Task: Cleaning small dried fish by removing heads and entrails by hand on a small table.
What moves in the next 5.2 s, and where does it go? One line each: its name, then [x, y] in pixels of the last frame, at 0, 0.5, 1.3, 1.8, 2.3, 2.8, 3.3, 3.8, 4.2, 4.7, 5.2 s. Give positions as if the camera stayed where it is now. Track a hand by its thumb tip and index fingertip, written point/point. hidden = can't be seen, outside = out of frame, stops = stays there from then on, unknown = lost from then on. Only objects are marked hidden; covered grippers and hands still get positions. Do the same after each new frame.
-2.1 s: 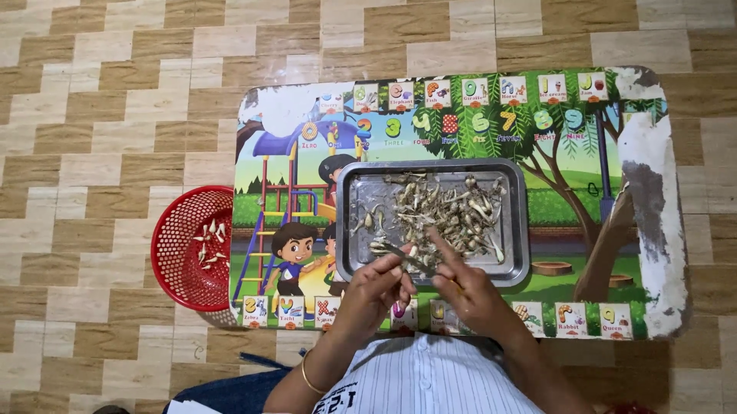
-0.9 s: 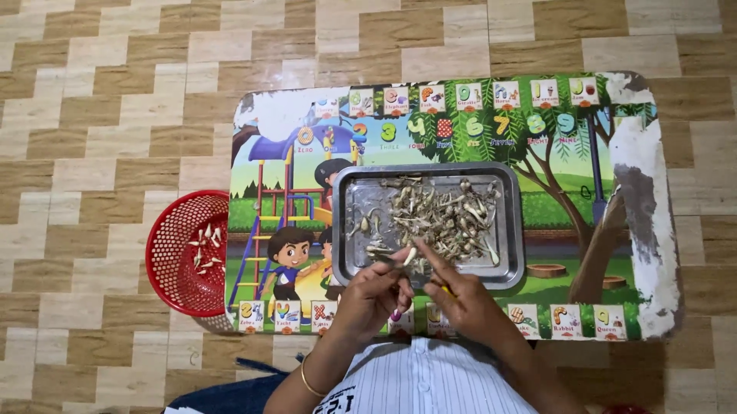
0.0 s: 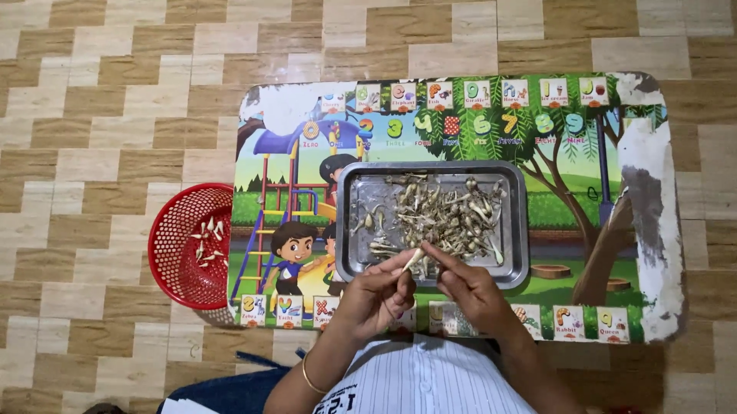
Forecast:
small knife with yellow handle: [433, 279] [426, 276] [434, 276] [430, 278] [458, 268] [451, 266] [440, 273] [422, 264] [446, 270] [436, 272] [427, 278]
slender pale dried fish: [412, 260] [411, 254] [406, 264] [413, 265] [421, 275] [407, 257] [414, 264] [410, 268] [412, 263] [413, 262] [417, 267]
left hand: [398, 274]/[418, 250] [395, 269]/[410, 252] [395, 272]/[409, 258] [410, 273]/[416, 258] [420, 275]/[427, 252] [407, 262]/[414, 248] [409, 269]/[415, 260] [409, 269]/[408, 266] [412, 269]/[416, 258] [413, 268]/[417, 259] [414, 277]/[413, 273]
right hand: [442, 279]/[426, 245] [432, 283]/[426, 246] [444, 283]/[427, 244] [440, 280]/[425, 249] [465, 266]/[453, 235] [448, 276]/[445, 243] [451, 274]/[427, 255] [431, 275]/[421, 252] [442, 275]/[444, 236] [440, 270]/[423, 246] [439, 297]/[427, 261]

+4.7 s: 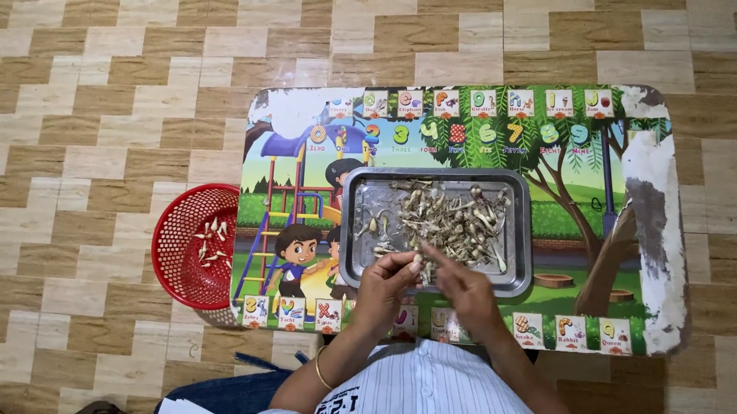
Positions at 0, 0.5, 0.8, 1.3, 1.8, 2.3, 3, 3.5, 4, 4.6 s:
small knife with yellow handle: [440, 271] [431, 277] [433, 280] [435, 280] [436, 275] [426, 259] [425, 269] [431, 278] stops
left hand: [416, 267]/[420, 258] [417, 276]/[416, 272] [418, 280]/[415, 275] [417, 279]/[417, 272] [411, 262]/[420, 246] [415, 265]/[418, 256] [415, 270]/[425, 257] [413, 274]/[423, 259] [418, 276]/[423, 276] [422, 283]/[432, 266]
right hand: [444, 270]/[426, 245] [442, 296]/[431, 260] [446, 301]/[433, 270] [445, 292]/[431, 266] [440, 282]/[444, 238] [435, 272]/[425, 247] [436, 286]/[424, 255] [443, 294]/[428, 259] [443, 287]/[428, 262] [449, 299]/[435, 265]

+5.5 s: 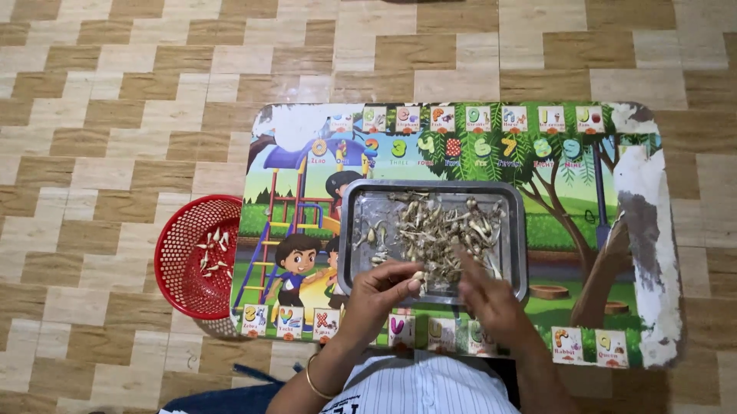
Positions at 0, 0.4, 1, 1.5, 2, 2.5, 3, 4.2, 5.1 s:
small knife with yellow handle: [464, 279] [429, 282] [464, 271] [462, 270] [433, 284] [443, 289] [456, 277] [455, 307] [415, 299]
slender pale dried fish: [418, 278] [419, 271] [412, 266] [402, 256] [415, 267] [411, 270] [412, 272] [422, 278] [401, 283]
left hand: [419, 285]/[423, 268] [416, 283]/[422, 270] [408, 268]/[415, 251] [402, 258]/[400, 236] [409, 273]/[411, 261] [410, 280]/[416, 266] [408, 282]/[416, 271] [413, 287]/[428, 281] [387, 294]/[401, 286]
right hand: [462, 285]/[456, 244] [442, 301]/[428, 270] [468, 265]/[452, 248] [458, 263]/[449, 255] [431, 290]/[417, 256] [441, 294]/[430, 255] [450, 282]/[433, 273] [451, 295]/[435, 258] [420, 307]/[413, 273]

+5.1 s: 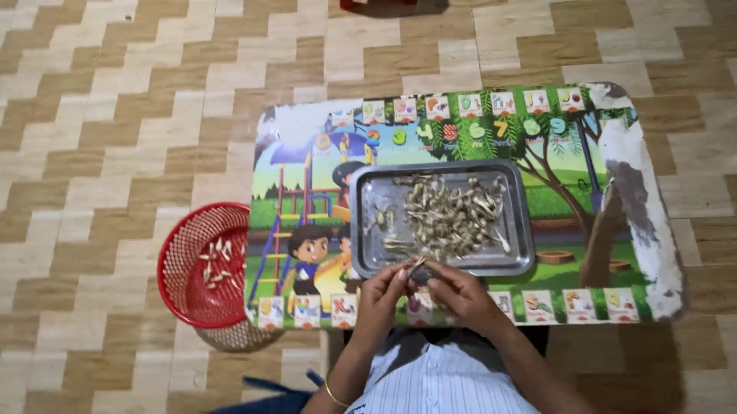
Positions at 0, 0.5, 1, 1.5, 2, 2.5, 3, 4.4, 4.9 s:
small knife with yellow handle: [428, 279] [433, 278] [493, 248] [474, 262] [455, 260] [448, 259] [449, 258] [477, 258] [460, 258]
slender pale dried fish: [415, 266] [402, 255] [426, 255] [410, 239] [424, 242] [420, 236] [422, 241] [424, 245] [427, 246]
left hand: [404, 275]/[415, 268] [396, 263]/[404, 256] [427, 266]/[423, 250] [420, 239]/[420, 239] [428, 249]/[423, 233] [421, 245]/[420, 240] [414, 239]/[417, 236] [424, 253]/[431, 247] [423, 251]/[426, 244]
right hand: [434, 284]/[424, 257] [432, 268]/[421, 246] [490, 234]/[473, 212] [471, 250]/[451, 236] [455, 247]/[436, 237] [443, 250]/[426, 229] [453, 249]/[429, 234] [468, 247]/[452, 217] [453, 257]/[435, 232]

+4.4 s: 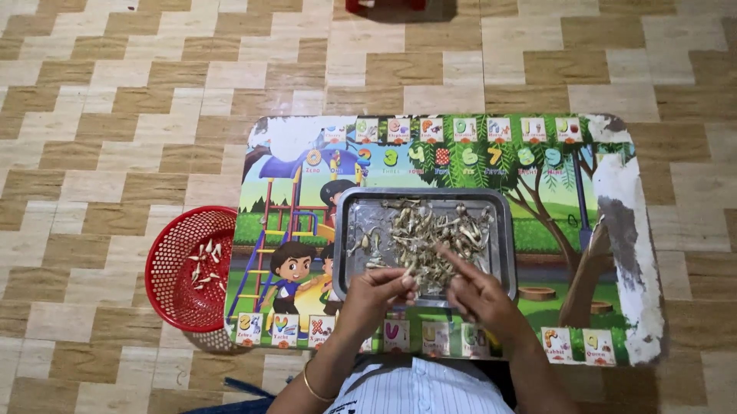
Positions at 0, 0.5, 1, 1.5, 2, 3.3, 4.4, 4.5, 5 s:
small knife with yellow handle: [462, 293] [445, 290] [475, 261] [452, 283] [470, 277] [474, 282] [429, 277] [426, 268] [439, 283]
plump brownish dried fish: [365, 241] [365, 241] [365, 241] [365, 241] [365, 241] [365, 241] [418, 252] [423, 255] [421, 258]
left hand: [408, 282]/[416, 275] [406, 280]/[411, 271] [407, 272]/[409, 267] [407, 277]/[412, 268] [408, 278]/[408, 270] [176, 270]/[167, 271] [409, 257]/[416, 256] [414, 273]/[415, 271] [413, 277]/[418, 254]
right hand: [454, 281]/[441, 245] [437, 289]/[422, 259] [468, 250]/[460, 230] [440, 285]/[426, 254] [463, 269]/[456, 240] [465, 263]/[459, 247] [430, 286]/[433, 240] [427, 280]/[428, 237] [440, 288]/[439, 236]

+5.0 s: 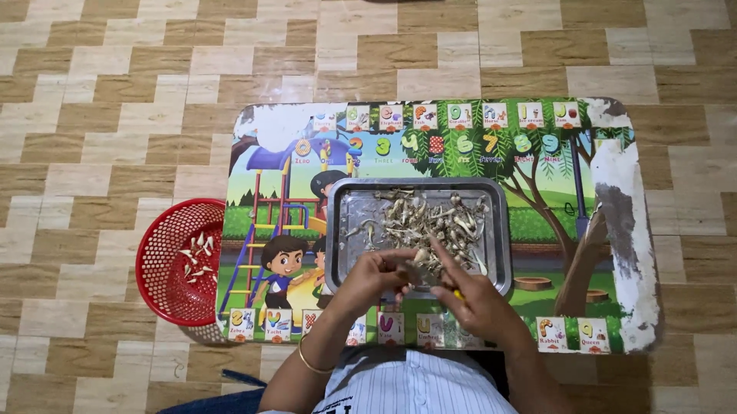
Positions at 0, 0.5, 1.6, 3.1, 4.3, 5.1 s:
small knife with yellow handle: [435, 283] [433, 276] [439, 282] [467, 268] [455, 275] [452, 277]
plump brownish dried fish: [417, 258] [407, 269] [413, 266] [416, 254] [409, 256] [406, 250]
left hand: [409, 277]/[414, 253] [407, 272]/[413, 255] [408, 274]/[415, 272] [418, 263]/[420, 251] [413, 263]/[412, 247] [409, 258]/[404, 242]
right hand: [436, 288]/[434, 235] [433, 277]/[417, 248] [439, 284]/[422, 262] [468, 252]/[453, 239] [447, 265]/[437, 245] [443, 273]/[433, 256]

